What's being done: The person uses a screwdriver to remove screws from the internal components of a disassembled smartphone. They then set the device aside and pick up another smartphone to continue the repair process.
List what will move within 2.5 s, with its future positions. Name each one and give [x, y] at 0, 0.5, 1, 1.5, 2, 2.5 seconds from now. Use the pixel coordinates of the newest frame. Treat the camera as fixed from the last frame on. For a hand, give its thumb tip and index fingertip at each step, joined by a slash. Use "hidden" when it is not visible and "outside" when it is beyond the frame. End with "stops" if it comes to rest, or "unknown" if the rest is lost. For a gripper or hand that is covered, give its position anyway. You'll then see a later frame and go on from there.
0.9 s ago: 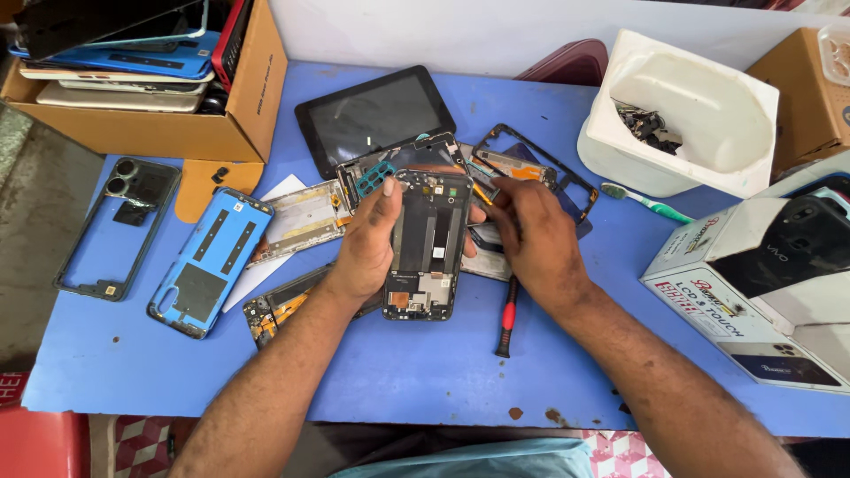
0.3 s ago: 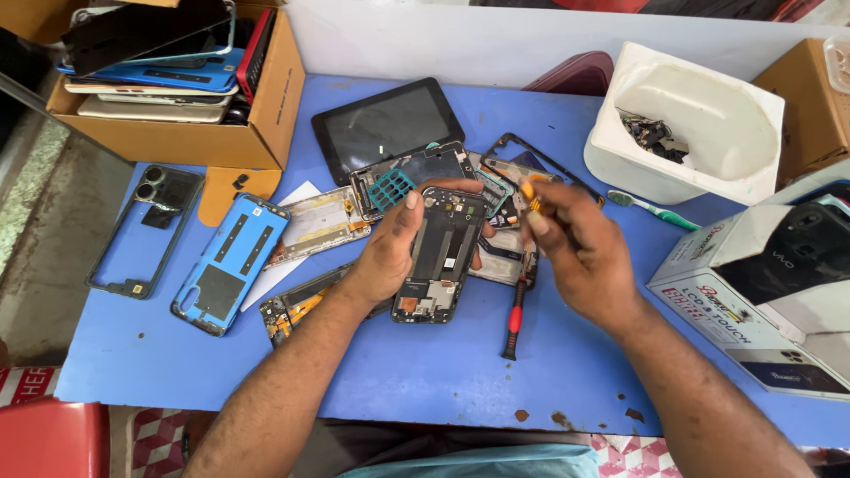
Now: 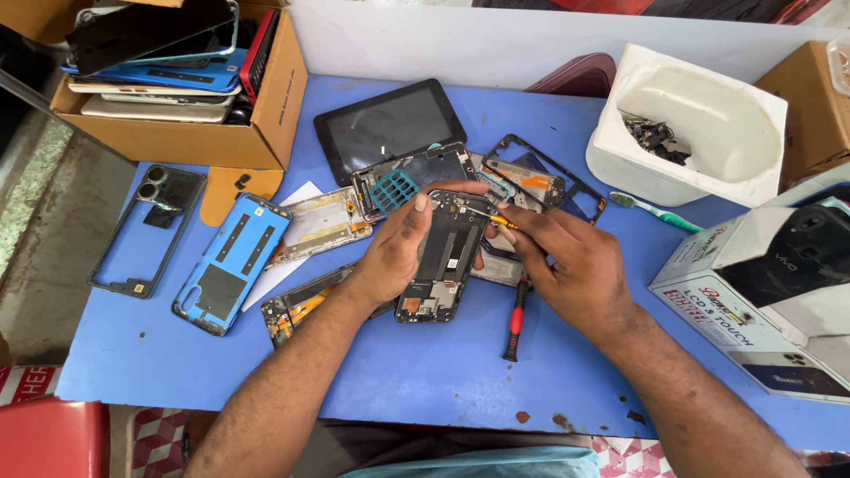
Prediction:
left hand: [418, 194]/[482, 187] [430, 199]/[484, 187] [433, 202]/[486, 193] [425, 197]/[486, 192] [433, 207]/[486, 192] [440, 212]/[485, 193]

